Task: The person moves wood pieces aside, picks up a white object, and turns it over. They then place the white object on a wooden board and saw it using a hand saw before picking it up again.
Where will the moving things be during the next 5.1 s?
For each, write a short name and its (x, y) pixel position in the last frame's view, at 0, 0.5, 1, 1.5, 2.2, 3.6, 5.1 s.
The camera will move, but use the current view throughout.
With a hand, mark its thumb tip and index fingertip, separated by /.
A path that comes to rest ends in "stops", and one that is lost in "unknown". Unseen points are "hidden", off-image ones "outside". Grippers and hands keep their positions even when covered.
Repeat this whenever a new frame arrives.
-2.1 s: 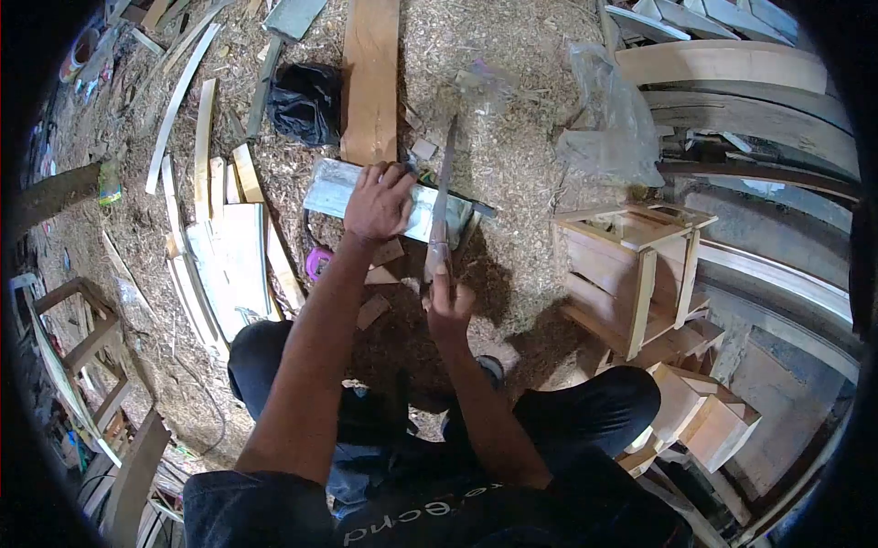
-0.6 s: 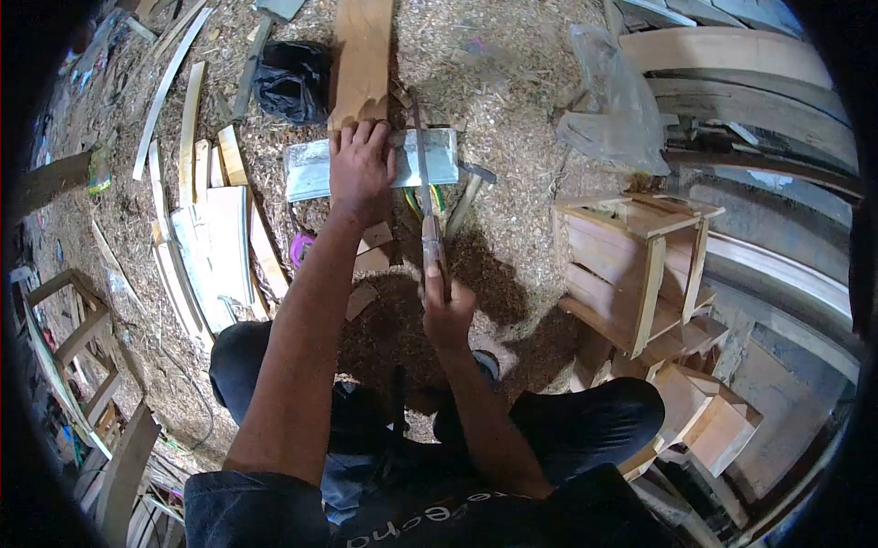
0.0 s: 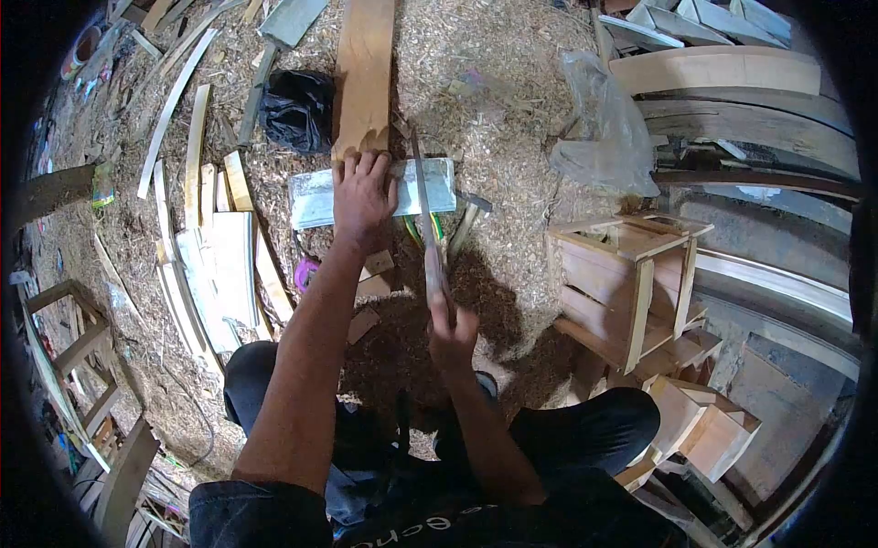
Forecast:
hand saw: (427, 223) (421, 192) (427, 233) (422, 185) (422, 181) (431, 220) (434, 248)
right hand: (436, 293)/(432, 315) (422, 252)/(419, 272) (432, 289)/(429, 284) (425, 250)/(430, 260) (426, 247)/(430, 252) (433, 288)/(427, 285) (441, 313)/(433, 338)

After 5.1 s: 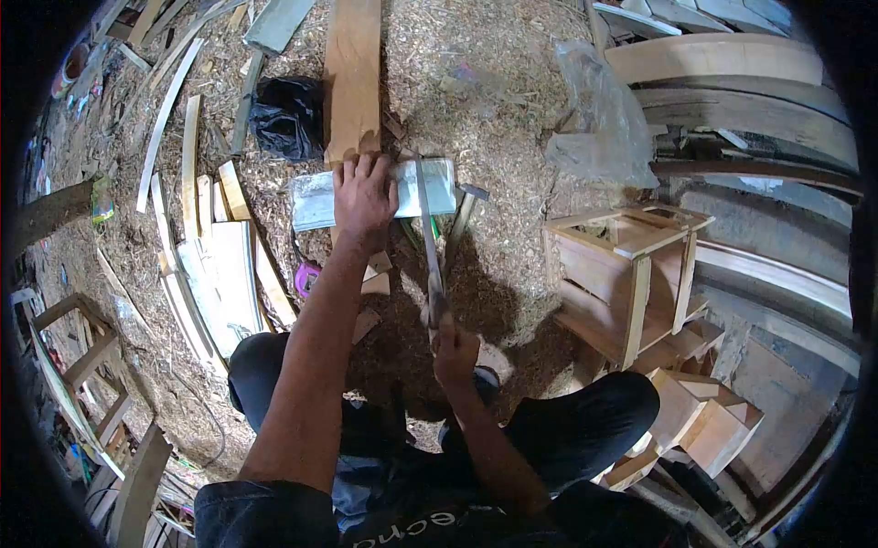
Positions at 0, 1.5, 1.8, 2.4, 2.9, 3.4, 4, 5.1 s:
white painted board: (373, 193) (367, 207) (370, 212) (367, 207) (362, 229) (355, 228) (340, 240) (432, 272)
hand saw: (429, 249) (418, 231) (421, 218) (421, 206) (460, 205) (432, 192) (449, 236) (449, 236)
left hand: (390, 180)/(384, 157) (388, 201)/(381, 170) (390, 209)/(387, 179) (388, 197)/(377, 168) (374, 203)/(352, 187) (358, 206)/(343, 198) (305, 224)/(313, 222) (365, 296)/(341, 278)
right hand: (439, 313)/(432, 337) (423, 294)/(423, 310) (426, 276)/(416, 306) (437, 240)/(428, 280) (424, 237)/(441, 244) (386, 222)/(411, 223) (365, 227)/(366, 222) (396, 291)/(399, 285)

